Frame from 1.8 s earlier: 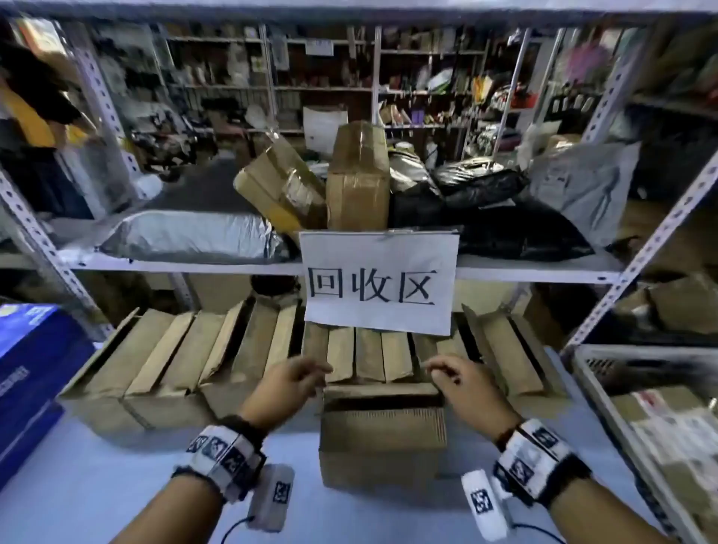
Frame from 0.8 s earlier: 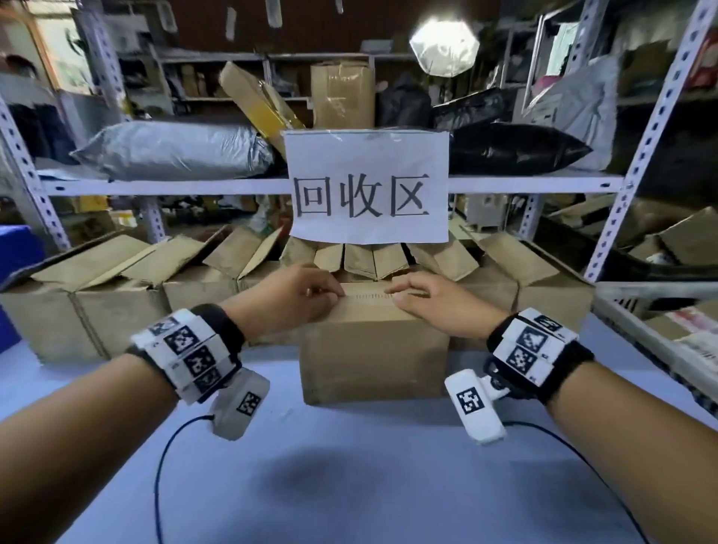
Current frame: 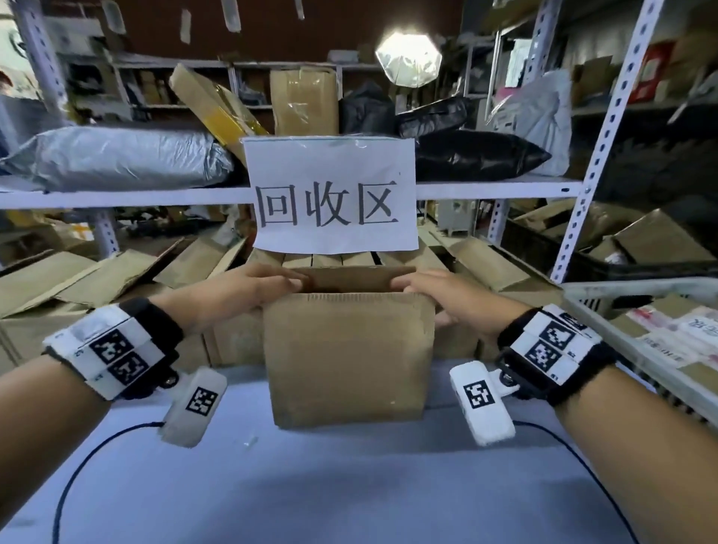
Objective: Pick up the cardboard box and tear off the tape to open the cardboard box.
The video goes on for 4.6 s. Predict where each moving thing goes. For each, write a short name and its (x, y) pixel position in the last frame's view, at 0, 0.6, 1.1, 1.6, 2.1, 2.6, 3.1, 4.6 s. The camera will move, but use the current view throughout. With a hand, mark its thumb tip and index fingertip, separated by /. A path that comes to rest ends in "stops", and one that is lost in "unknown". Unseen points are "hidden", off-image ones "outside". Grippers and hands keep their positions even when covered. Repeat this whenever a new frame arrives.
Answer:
brown cardboard box: (350, 348) (342, 357) (344, 359) (348, 346) (330, 347) (341, 345) (346, 351) (337, 369)
left hand: (304, 286)/(312, 285) (304, 328)/(301, 304) (315, 327)/(325, 305) (305, 317)/(295, 286) (285, 354)/(285, 279) (293, 331)/(283, 275) (280, 344)/(260, 236) (301, 327)/(287, 308)
right hand: (403, 286)/(389, 286) (384, 326)/(369, 291) (370, 330)/(350, 315) (378, 313)/(382, 290) (399, 298)/(402, 270) (387, 339)/(385, 258) (419, 317)/(445, 236) (408, 321)/(434, 356)

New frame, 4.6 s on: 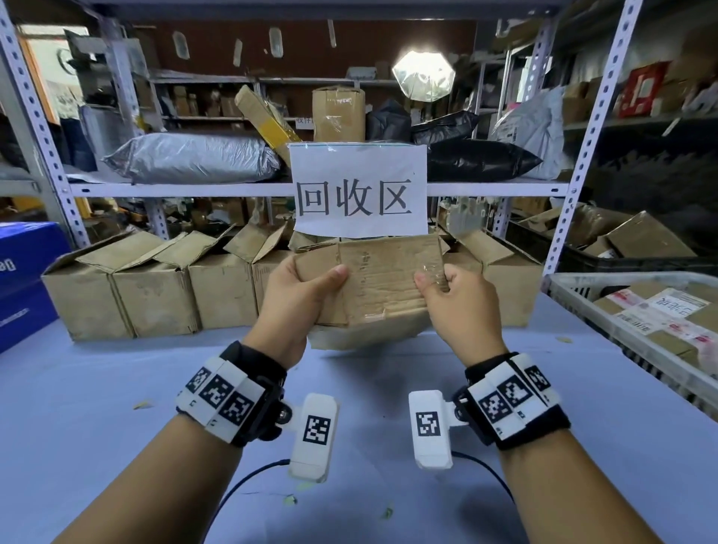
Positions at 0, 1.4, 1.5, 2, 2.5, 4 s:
brown cardboard box: (370, 292) (378, 303) (380, 304) (368, 306) (378, 292) (396, 306)
strip of clear tape: (430, 275) (438, 288) (438, 286) (436, 298) (446, 286) (408, 279)
left hand: (343, 269)/(333, 259) (346, 282)/(331, 270) (347, 284)/(332, 271) (331, 287)/(317, 275) (326, 274)/(312, 263) (411, 330)/(383, 257)
right hand: (419, 269)/(438, 297) (444, 267)/(461, 313) (431, 263)/(461, 313) (437, 289)/(429, 299) (463, 263)/(454, 268) (419, 276)/(412, 275)

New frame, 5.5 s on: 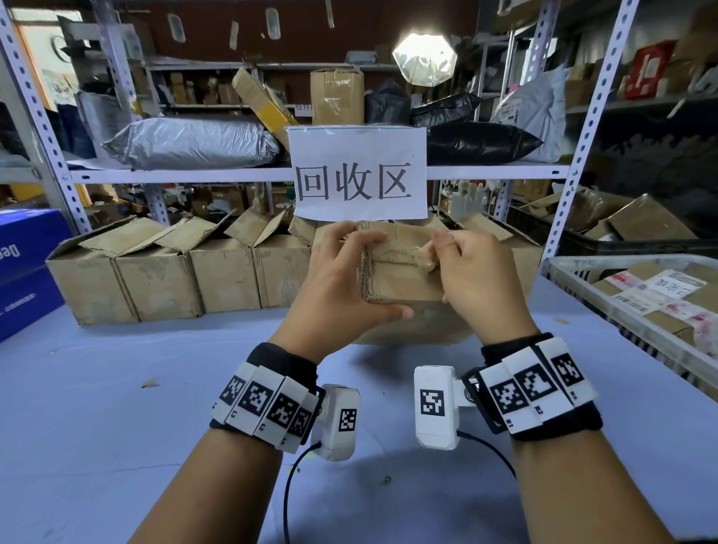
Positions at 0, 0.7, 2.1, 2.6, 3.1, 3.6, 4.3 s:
strip of clear tape: (425, 257) (417, 258) (428, 261) (420, 258) (442, 261) (419, 259) (421, 262)
left hand: (409, 316)/(385, 239) (409, 316)/(383, 240) (403, 315)/(382, 246) (409, 316)/(384, 245) (411, 312)/(386, 243) (392, 316)/(376, 246) (400, 310)/(390, 233)
right hand: (431, 224)/(428, 265) (417, 252)/(423, 273) (425, 246)/(436, 252) (417, 246)/(435, 270) (436, 248)/(443, 248) (419, 249)/(439, 277) (420, 250)/(421, 244)

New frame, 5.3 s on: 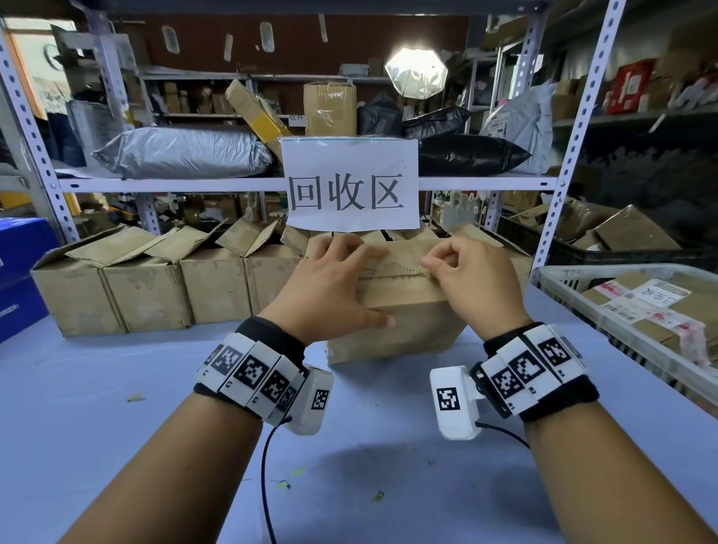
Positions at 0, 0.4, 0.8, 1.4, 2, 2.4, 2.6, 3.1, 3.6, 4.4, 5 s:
brown cardboard box: (393, 301) (391, 299) (395, 299) (396, 299) (400, 298) (398, 298) (394, 298) (376, 296) (361, 293) (359, 294) (354, 293)
strip of clear tape: (426, 269) (411, 267) (439, 266) (439, 263) (459, 266) (458, 262) (462, 261) (442, 265) (416, 263) (422, 268) (410, 269)
left hand: (394, 323)/(383, 249) (393, 322)/(383, 249) (393, 322)/(384, 249) (394, 322)/(385, 250) (392, 318)/(380, 248) (385, 318)/(375, 247) (377, 319)/(366, 246) (355, 324)/(349, 246) (377, 325)/(359, 233) (375, 323)/(358, 233) (368, 322)/(349, 231)
right hand: (421, 256)/(429, 259) (404, 254)/(431, 272) (437, 253)/(436, 260) (435, 249)/(452, 267) (470, 254)/(466, 268) (455, 252)/(460, 278) (464, 246)/(463, 282) (440, 253)/(433, 266) (417, 250)/(407, 261) (430, 259)/(413, 274) (411, 264)/(402, 268)

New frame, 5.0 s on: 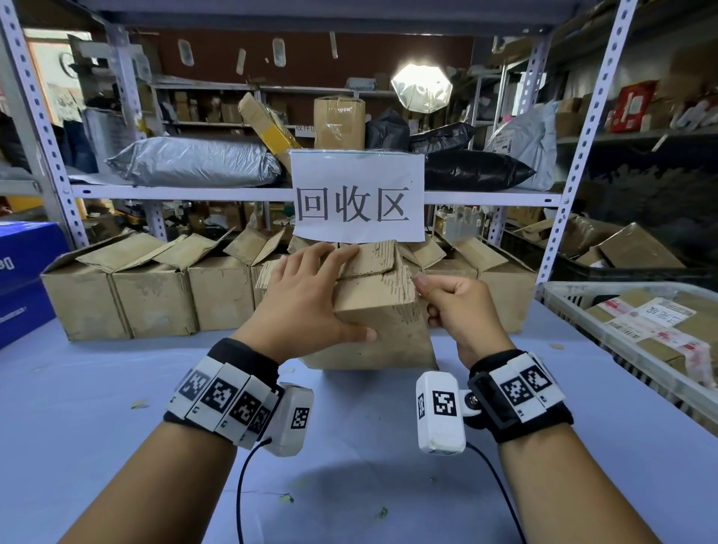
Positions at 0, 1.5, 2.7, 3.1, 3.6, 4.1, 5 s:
brown cardboard box: (361, 305) (371, 306) (350, 306) (366, 252) (377, 267) (371, 266) (341, 222)
strip of clear tape: (416, 283) (483, 356) hidden hidden hidden hidden hidden
left hand: (375, 335)/(357, 244) (381, 338)/(363, 246) (294, 269)/(271, 252) (286, 265)/(281, 211) (311, 225)/(314, 234) (301, 231)/(315, 238) (293, 251)/(279, 223)
right hand: (417, 277)/(408, 281) (484, 356)/(498, 358) (395, 257)/(386, 254) (463, 222)/(432, 222) (461, 241)/(444, 227) (421, 277)/(439, 221) (384, 312)/(405, 207)

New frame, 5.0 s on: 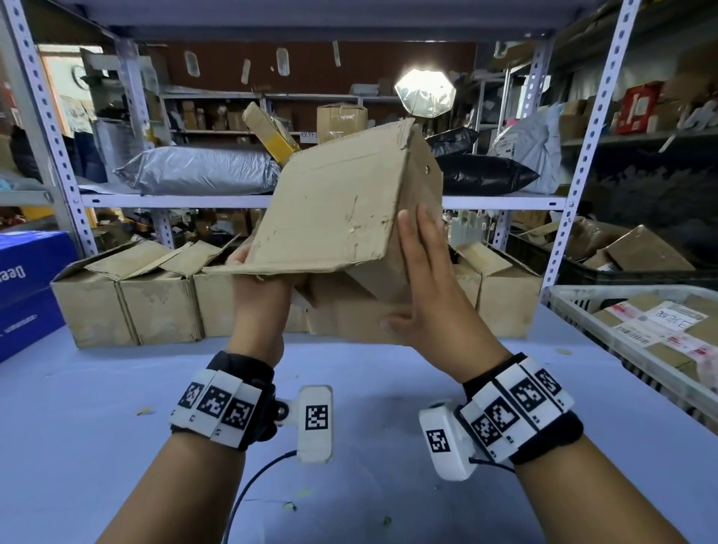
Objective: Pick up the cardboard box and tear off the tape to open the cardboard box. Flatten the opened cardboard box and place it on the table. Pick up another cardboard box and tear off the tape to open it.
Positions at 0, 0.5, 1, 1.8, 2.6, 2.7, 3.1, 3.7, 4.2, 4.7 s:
brown cardboard box: (342, 230) (396, 249) (365, 261) (355, 263) (357, 401) (356, 401) (304, 421) stops
brown cardboard box: (99, 296) (99, 296) (99, 296) (99, 296) (99, 296) (99, 296) (99, 296) (100, 297) (73, 228) (158, 134)
left hand: (295, 258)/(282, 230) (322, 287)/(334, 245) (312, 269)/(300, 231) (283, 288)/(267, 231) (301, 418)/(307, 372) (309, 421)/(316, 372) (292, 385)/(301, 361) (92, 273)/(79, 288) (25, 198)/(22, 210) (110, 159)/(136, 169)
right hand: (386, 318)/(406, 215) (419, 264)/(462, 218) (450, 250)/(426, 233) (435, 287)/(452, 257) (424, 411)/(416, 371) (423, 414)/(415, 372) (367, 329)/(375, 327) (132, 302)/(136, 286) (79, 245)/(123, 249) (248, 161)/(228, 180)

